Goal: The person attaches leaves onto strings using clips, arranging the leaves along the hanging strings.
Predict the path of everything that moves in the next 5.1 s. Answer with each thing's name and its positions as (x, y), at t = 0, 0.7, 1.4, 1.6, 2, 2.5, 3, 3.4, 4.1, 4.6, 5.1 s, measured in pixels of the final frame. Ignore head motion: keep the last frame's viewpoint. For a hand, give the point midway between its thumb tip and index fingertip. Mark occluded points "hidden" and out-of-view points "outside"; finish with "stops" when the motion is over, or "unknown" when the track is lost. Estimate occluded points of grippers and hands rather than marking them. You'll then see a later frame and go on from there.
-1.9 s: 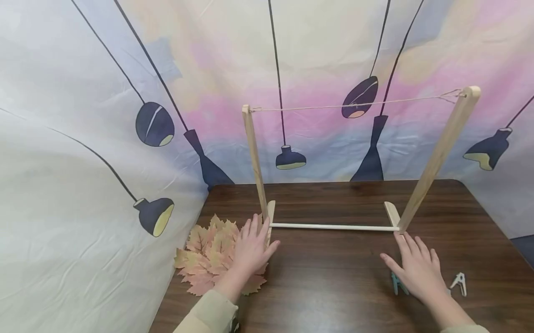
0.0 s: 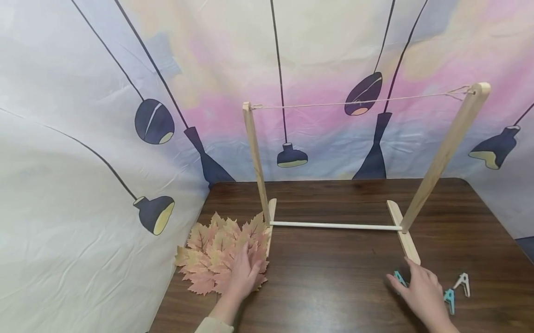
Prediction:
orange-red maple leaf: (244, 244) (244, 244) (244, 244) (244, 244) (244, 244) (244, 244) (246, 257) (246, 260) (249, 263) (237, 248) (246, 238)
left hand: (248, 252) (239, 264) (231, 280) (231, 286) (232, 293) (232, 298) (233, 299) (233, 305) (225, 303) (215, 289) (212, 265)
right hand: (392, 268) (397, 275) (395, 281) (394, 284) (394, 285) stops

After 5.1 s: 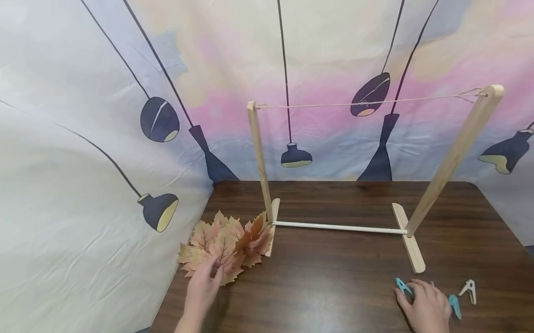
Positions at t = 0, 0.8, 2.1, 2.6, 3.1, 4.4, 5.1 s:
orange-red maple leaf: (247, 242) (265, 245) (285, 228) (293, 222) (299, 220) (299, 211) (296, 196)
turquoise clothespin: (404, 287) (405, 284) (406, 279) (397, 268) (416, 253) (440, 198) (385, 168)
left hand: (214, 264) (242, 247) (262, 217) (276, 202) (286, 195) (287, 177) (284, 159)
right hand: (398, 292) (402, 287) (400, 282) (394, 270) (412, 250) (434, 188) (378, 157)

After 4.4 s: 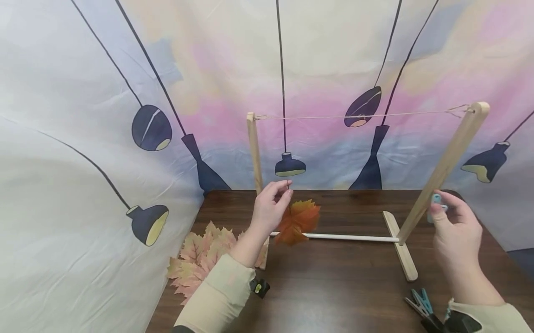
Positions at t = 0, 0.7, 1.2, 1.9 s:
orange-red maple leaf: (297, 221) (293, 206) (288, 203) (290, 193)
turquoise clothespin: (436, 206) (384, 177) (362, 144) (334, 109)
left hand: (285, 186) (283, 168) (279, 162) (281, 151)
right hand: (429, 196) (377, 167) (357, 137) (326, 98)

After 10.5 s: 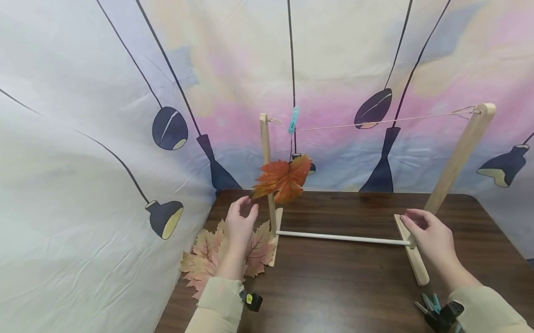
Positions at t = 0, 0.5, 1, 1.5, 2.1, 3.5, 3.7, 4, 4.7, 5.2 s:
left hand: (246, 201) (240, 218) (233, 228) (225, 240) (220, 257) (216, 282) (214, 289) (215, 301) (213, 304) (204, 295)
right hand: (400, 215) (412, 231) (418, 240) (424, 253) (425, 268) (430, 308) (427, 308) (422, 304) stops

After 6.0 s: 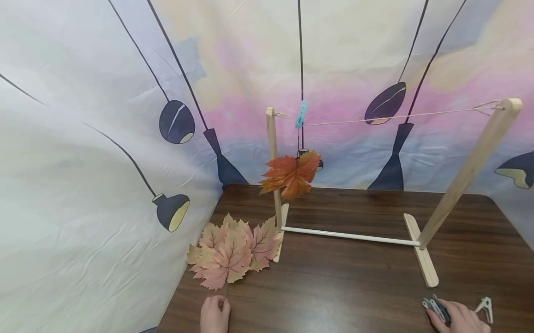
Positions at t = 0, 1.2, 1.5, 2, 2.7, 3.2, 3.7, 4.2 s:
orange-red maple leaf: (227, 262) (226, 249) (231, 250) (236, 250) (246, 247) (264, 242) (282, 241) (297, 246)
gray-white clothespin: (434, 308) (431, 306) (432, 300) (433, 291) (434, 284) (436, 282) (431, 276) (426, 262)
left hand: (218, 303) (202, 259) (201, 251) (210, 245) (222, 236) (240, 229) (261, 227) (277, 230)
right hand: (428, 309) (425, 309) (428, 301) (433, 294) (433, 285) (432, 280) (425, 277) (419, 262)

